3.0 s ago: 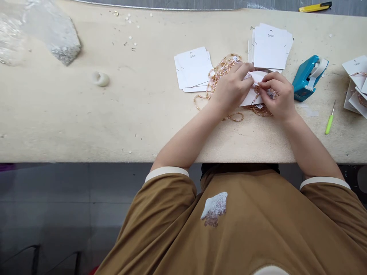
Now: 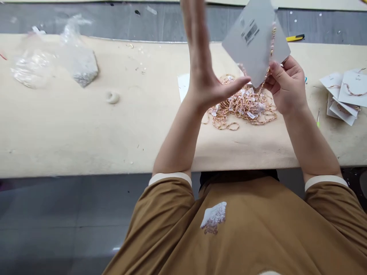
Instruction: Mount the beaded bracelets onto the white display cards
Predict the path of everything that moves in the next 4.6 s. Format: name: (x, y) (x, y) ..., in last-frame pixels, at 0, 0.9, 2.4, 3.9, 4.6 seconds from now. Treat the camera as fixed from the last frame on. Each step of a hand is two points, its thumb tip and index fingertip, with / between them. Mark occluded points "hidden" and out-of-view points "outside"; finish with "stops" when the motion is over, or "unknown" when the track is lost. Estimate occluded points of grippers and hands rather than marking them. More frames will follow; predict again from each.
white display card with barcode: (256, 42) (243, 52) (244, 60) (238, 95) (239, 95)
pink and gold beaded bracelet: (266, 76) (247, 74) (248, 81) (241, 115) (242, 116)
left hand: (256, 79)/outside (237, 58)/(243, 59) (251, 71)/(247, 74) (247, 110)/(242, 107) (247, 113)/(241, 106)
right hand: (268, 59)/(265, 59) (239, 76)/(243, 85) (248, 94)/(240, 89) (241, 121)/(241, 123) (240, 121)/(243, 125)

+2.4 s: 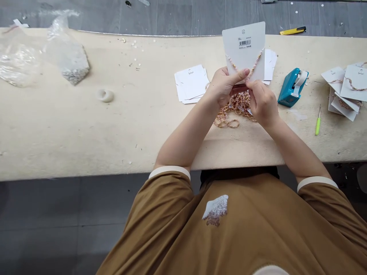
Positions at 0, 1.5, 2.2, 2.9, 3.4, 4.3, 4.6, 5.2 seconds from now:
white display card with barcode: (245, 53) (238, 91) (239, 91) (238, 94) (236, 85) (248, 95) (246, 98) (239, 98)
pink and gold beaded bracelet: (249, 76) (242, 112) (243, 113) (242, 111) (243, 107) (250, 106) (249, 106) (245, 105)
left hand: (252, 66)/(248, 70) (249, 107)/(242, 104) (249, 110)/(242, 103) (248, 109)/(240, 102) (245, 102)/(240, 97) (245, 103)/(246, 104) (251, 105)/(250, 103) (249, 105)/(246, 105)
right hand: (249, 91)/(240, 85) (242, 119)/(241, 120) (241, 118)/(244, 123) (244, 117)/(244, 122) (242, 118)/(249, 111) (254, 112)/(254, 105) (249, 113)/(250, 107) (247, 117)/(249, 109)

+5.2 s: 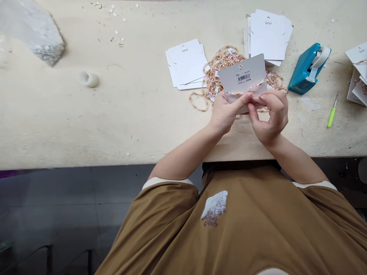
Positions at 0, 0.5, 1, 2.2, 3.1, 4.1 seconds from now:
white display card with barcode: (244, 82) (225, 66) (238, 79) (245, 91) (247, 92) (250, 99)
pink and gold beaded bracelet: (251, 92) (236, 84) (248, 92) (250, 92) (245, 89) (253, 102)
left hand: (256, 91)/(252, 92) (235, 72)/(234, 70) (250, 86)/(245, 81) (255, 93)/(250, 95) (253, 91)/(250, 95) (264, 102)/(250, 110)
right hand: (252, 106)/(256, 97) (240, 113)/(262, 94) (263, 93)/(263, 93) (252, 102)/(252, 99) (252, 107)/(245, 98) (257, 93)/(257, 95)

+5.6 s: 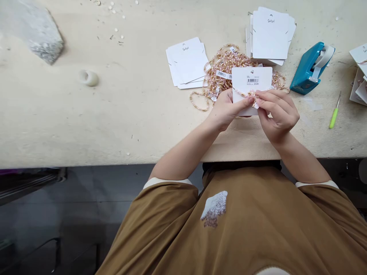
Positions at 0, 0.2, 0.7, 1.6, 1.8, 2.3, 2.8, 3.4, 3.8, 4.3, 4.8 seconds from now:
white display card with barcode: (252, 91) (253, 92) (251, 86) (247, 90) (245, 91) (244, 92) (236, 85) (237, 85) (239, 88) (247, 87) (251, 73)
pink and gold beaded bracelet: (253, 97) (253, 98) (253, 95) (249, 99) (249, 100) (248, 101) (246, 93) (249, 93) (252, 96) (253, 93) (256, 78)
left hand: (260, 97)/(254, 95) (260, 99)/(256, 96) (255, 85)/(253, 91) (255, 85)/(253, 91) (255, 86)/(251, 90) (257, 90)/(250, 93) (249, 83)/(243, 80) (251, 85)/(246, 83) (250, 89)/(246, 87) (250, 96)/(251, 91) (252, 80)/(259, 80)
right hand: (259, 103)/(254, 103) (258, 105)/(252, 104) (257, 105)/(253, 104) (253, 109)/(245, 109) (254, 111)/(246, 112) (255, 111)/(248, 115) (246, 114)/(260, 109) (261, 99)/(264, 92) (242, 107)/(251, 92) (254, 101)/(254, 93) (257, 85)/(254, 78)

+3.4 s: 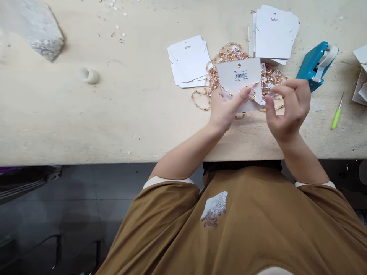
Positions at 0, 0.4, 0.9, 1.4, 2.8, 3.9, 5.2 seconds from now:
white display card with barcode: (240, 85) (242, 87) (249, 86) (254, 72) (254, 80) stops
pink and gold beaded bracelet: (252, 92) (255, 96) (255, 92) (259, 77) (260, 80) stops
left hand: (255, 84)/(249, 82) (253, 89)/(248, 86) (253, 95)/(253, 91) (255, 79)/(262, 80) (253, 87)/(257, 87) stops
right hand: (264, 99)/(267, 92) (244, 107)/(254, 92) (257, 101)/(257, 92) (259, 85)/(257, 77) unknown

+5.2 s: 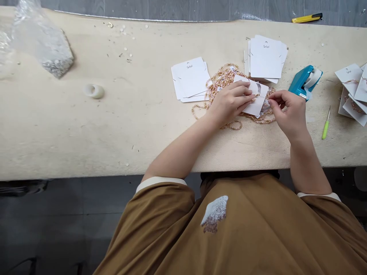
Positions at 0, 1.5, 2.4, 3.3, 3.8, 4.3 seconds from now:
strip of clear tape: hidden hidden hidden hidden (308, 94) (314, 88)
right hand: (271, 101)/(267, 101) (256, 98)/(254, 96) (260, 90)/(255, 98) (300, 97)/(296, 92) (309, 88)/(312, 97) (317, 91)/(314, 96)

